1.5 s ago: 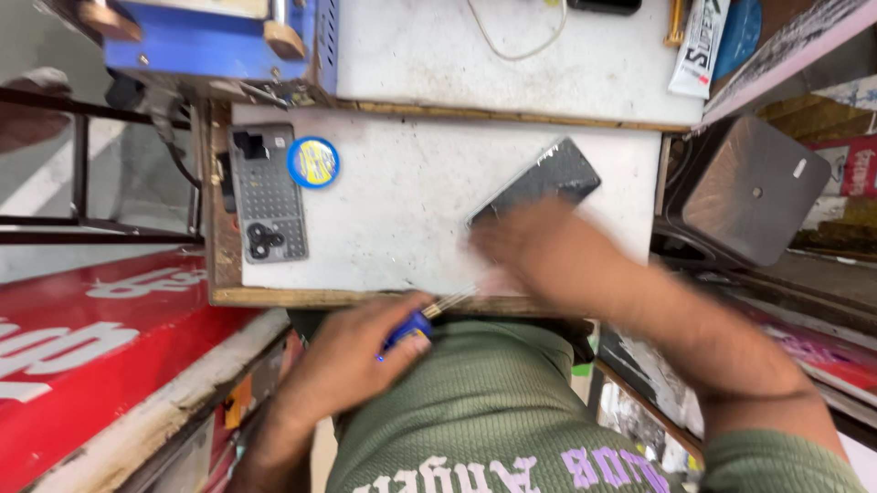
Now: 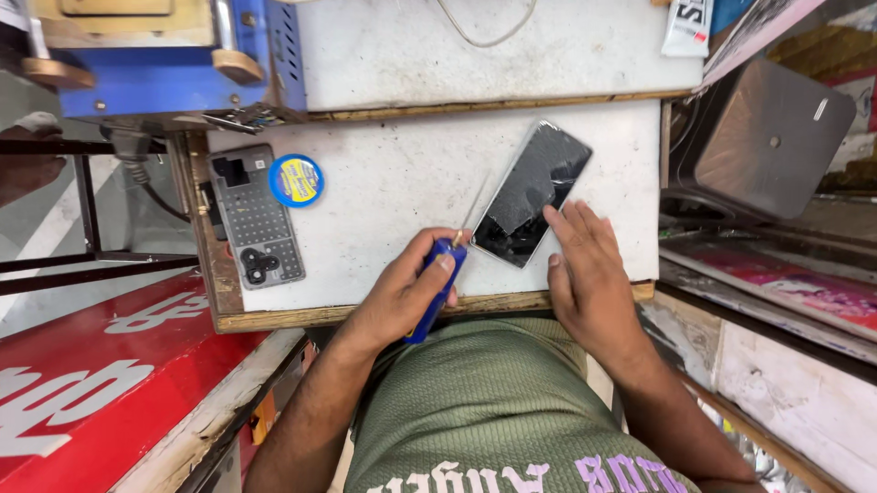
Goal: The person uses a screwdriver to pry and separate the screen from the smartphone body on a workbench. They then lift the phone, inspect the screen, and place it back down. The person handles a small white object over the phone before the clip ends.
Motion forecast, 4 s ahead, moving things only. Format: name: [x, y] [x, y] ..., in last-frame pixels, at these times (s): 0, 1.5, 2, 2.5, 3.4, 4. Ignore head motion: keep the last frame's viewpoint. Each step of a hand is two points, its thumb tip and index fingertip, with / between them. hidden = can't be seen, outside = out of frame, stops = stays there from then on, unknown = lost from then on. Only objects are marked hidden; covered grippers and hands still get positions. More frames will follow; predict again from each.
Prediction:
blue-handled screwdriver tool: [443, 267] [438, 270] [438, 269] [438, 263] [436, 256] [410, 337]
left hand: [451, 260]/[465, 242] [443, 288]/[443, 245] [443, 285]/[439, 241] [442, 280]/[436, 236] [442, 267]/[428, 226] [423, 350]/[423, 300]
right hand: [560, 259]/[552, 214] [505, 258]/[495, 199] [506, 258]/[497, 197] [507, 258]/[497, 196] [507, 257]/[498, 191] [512, 165]/[509, 144]

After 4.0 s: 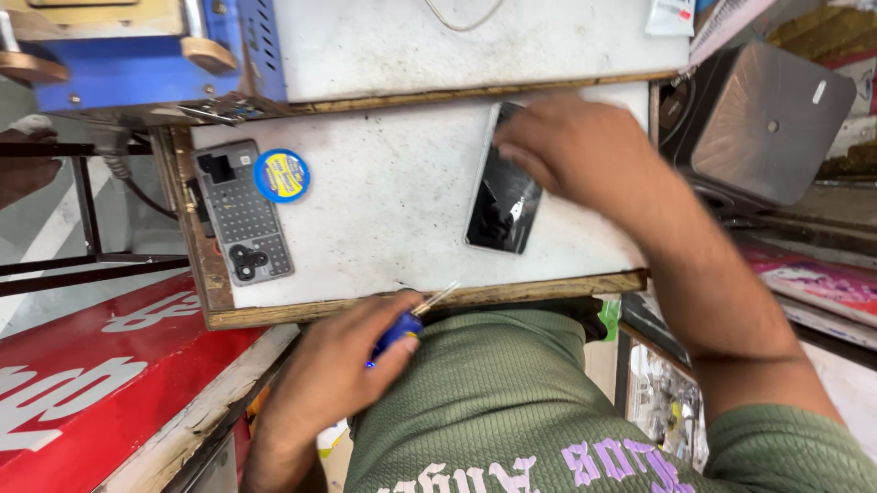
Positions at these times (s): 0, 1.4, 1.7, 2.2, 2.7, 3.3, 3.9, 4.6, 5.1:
blue-handled screwdriver tool: [401, 330] [469, 356] [377, 307] [412, 242] [424, 235] [428, 229] [427, 221] [428, 217] [415, 225]
left hand: [414, 343]/[414, 293] [471, 385]/[483, 338] [390, 326]/[395, 277] [417, 258]/[421, 218] [428, 251]/[432, 212] [434, 246]/[431, 203] [433, 239]/[425, 196] [438, 232]/[421, 189] [428, 235]/[415, 201]
right hand: [501, 155]/[497, 133] [555, 344]/[584, 330] [762, 205]/[743, 163] [559, 216]/[551, 171] [494, 246]/[492, 170] [495, 245]/[494, 170] [496, 244]/[494, 166] [499, 245]/[496, 190] [519, 197]/[501, 167]

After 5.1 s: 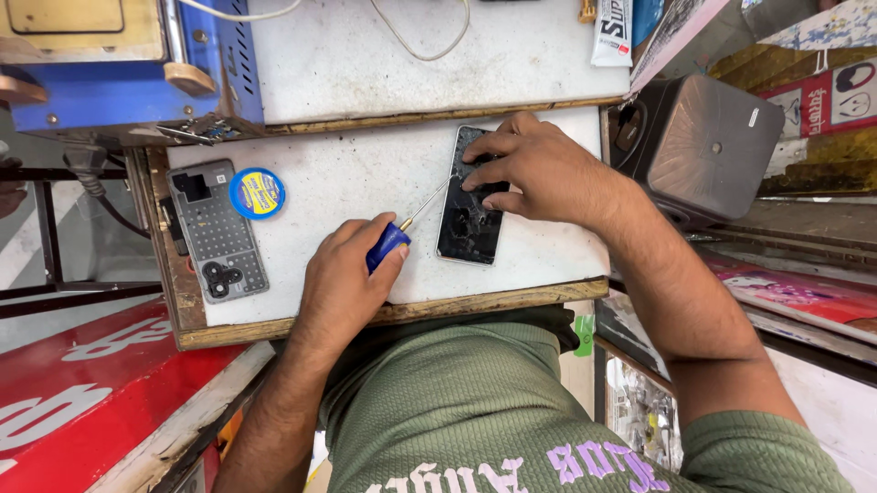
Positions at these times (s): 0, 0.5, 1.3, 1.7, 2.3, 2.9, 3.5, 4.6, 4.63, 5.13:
blue-handled screwdriver tool: [391, 242] [374, 283] [426, 332] [446, 367] [434, 257] [433, 261] [435, 248] [435, 235] [437, 237] [441, 248]
left hand: [403, 252]/[390, 219] [380, 301]/[379, 259] [437, 352]/[441, 299] [448, 395]/[459, 348] [444, 272]/[443, 245] [438, 279]/[442, 239] [438, 264]/[437, 223] [439, 250]/[434, 209] [440, 252]/[436, 211] [445, 265]/[442, 221]
right hand: [489, 214]/[471, 186] [482, 187]/[472, 159] [473, 322]/[483, 293] [554, 357]/[574, 334] [665, 204]/[652, 171] [490, 256]/[477, 174] [491, 254]/[484, 157] [491, 257]/[485, 154] [491, 257]/[485, 154] [492, 255]/[481, 160]

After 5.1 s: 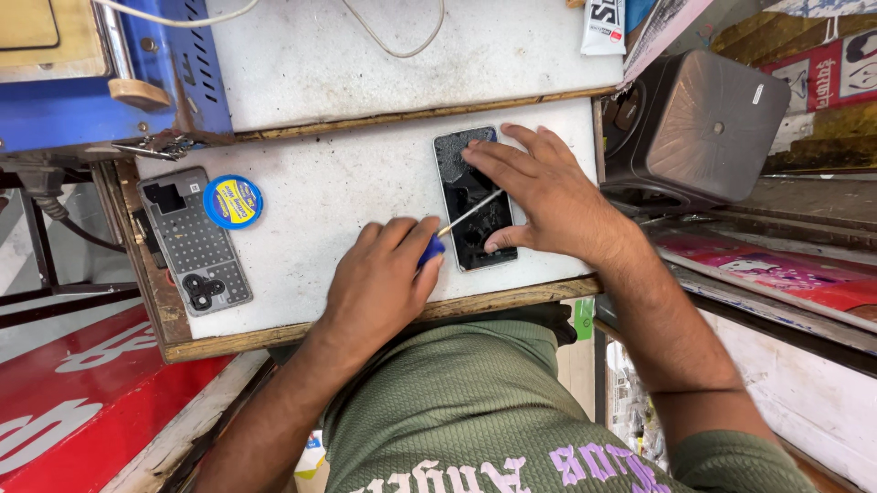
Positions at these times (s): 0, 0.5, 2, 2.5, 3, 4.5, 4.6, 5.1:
blue-handled screwdriver tool: [432, 246] [366, 289] [358, 293] [366, 294] [377, 301] [348, 324] [337, 312] [340, 285]
left hand: [437, 265]/[431, 219] [378, 301]/[368, 255] [368, 308]/[357, 262] [376, 308]/[365, 260] [388, 315]/[379, 269] [353, 342]/[350, 295] [343, 326]/[336, 278] [349, 297]/[337, 255]
right hand: [485, 252]/[470, 154] [477, 152]/[470, 132] unknown

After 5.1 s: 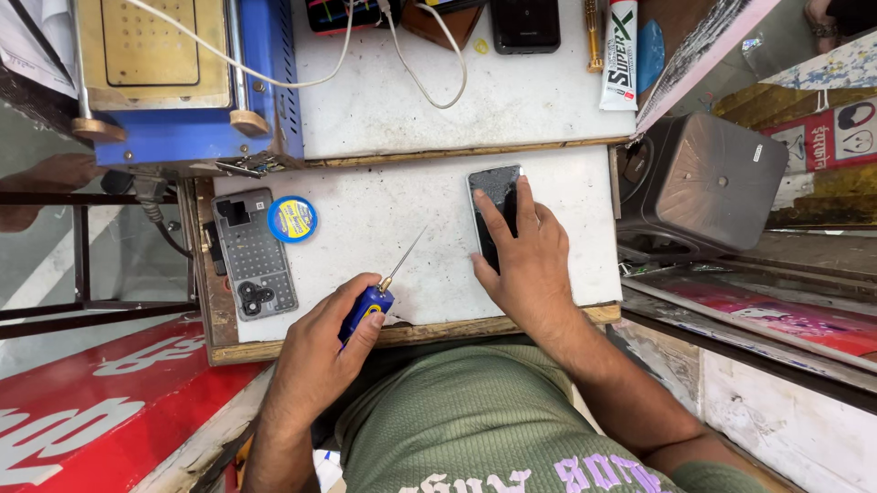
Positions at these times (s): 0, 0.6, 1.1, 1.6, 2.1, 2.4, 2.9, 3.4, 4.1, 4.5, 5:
blue-handled screwdriver tool: [373, 303] [422, 295] [422, 294] [419, 288] [418, 283] [416, 281] [416, 280] [415, 279] [397, 311] [408, 322] [450, 384]
left hand: [381, 314]/[372, 275] [430, 314]/[418, 270] [428, 309]/[420, 269] [426, 300]/[413, 264] [426, 294]/[408, 262] [426, 291]/[407, 260] [426, 289]/[404, 258] [426, 289]/[403, 257] [412, 321]/[400, 280] [420, 336]/[413, 296] [447, 413]/[457, 373]
right hand: [478, 261]/[483, 195] [481, 253]/[455, 210] [482, 256]/[458, 214] [485, 255]/[460, 213] [486, 254]/[462, 213] [487, 254]/[462, 212] [487, 253]/[463, 212] [487, 253]/[462, 211] [487, 233]/[453, 200] [471, 230]/[446, 203] [573, 355]/[578, 341]

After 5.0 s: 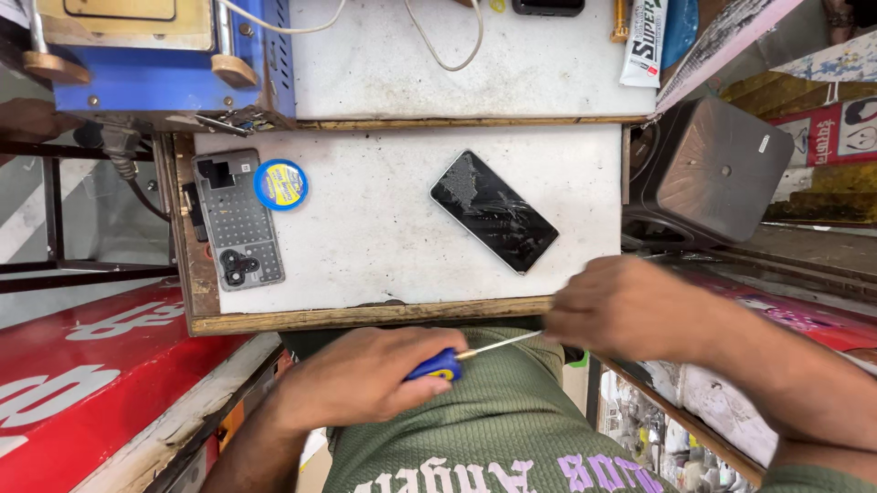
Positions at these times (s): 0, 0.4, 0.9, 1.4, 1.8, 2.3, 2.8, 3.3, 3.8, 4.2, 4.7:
blue-handled screwdriver tool: [440, 364] [399, 263] [417, 242] [419, 241] [419, 236] [418, 232] [419, 230] [418, 229] [416, 228] [385, 263] [372, 288]
left hand: [436, 393]/[448, 353] [400, 284]/[399, 236] [420, 258]/[418, 217] [425, 256]/[416, 216] [424, 252]/[413, 213] [423, 247]/[410, 210] [425, 244]/[409, 206] [426, 245]/[407, 207] [426, 243]/[405, 207] [398, 271]/[387, 236] [386, 302]/[376, 256]
right hand: [567, 340]/[572, 326] [735, 208]/[755, 162] [476, 234]/[458, 171] [482, 240]/[465, 177] [482, 239]/[465, 175] [482, 239]/[464, 173] [483, 239]/[475, 198] [484, 237]/[475, 197] [485, 239]/[477, 198] [489, 220]/[474, 191] [470, 170]/[447, 150]

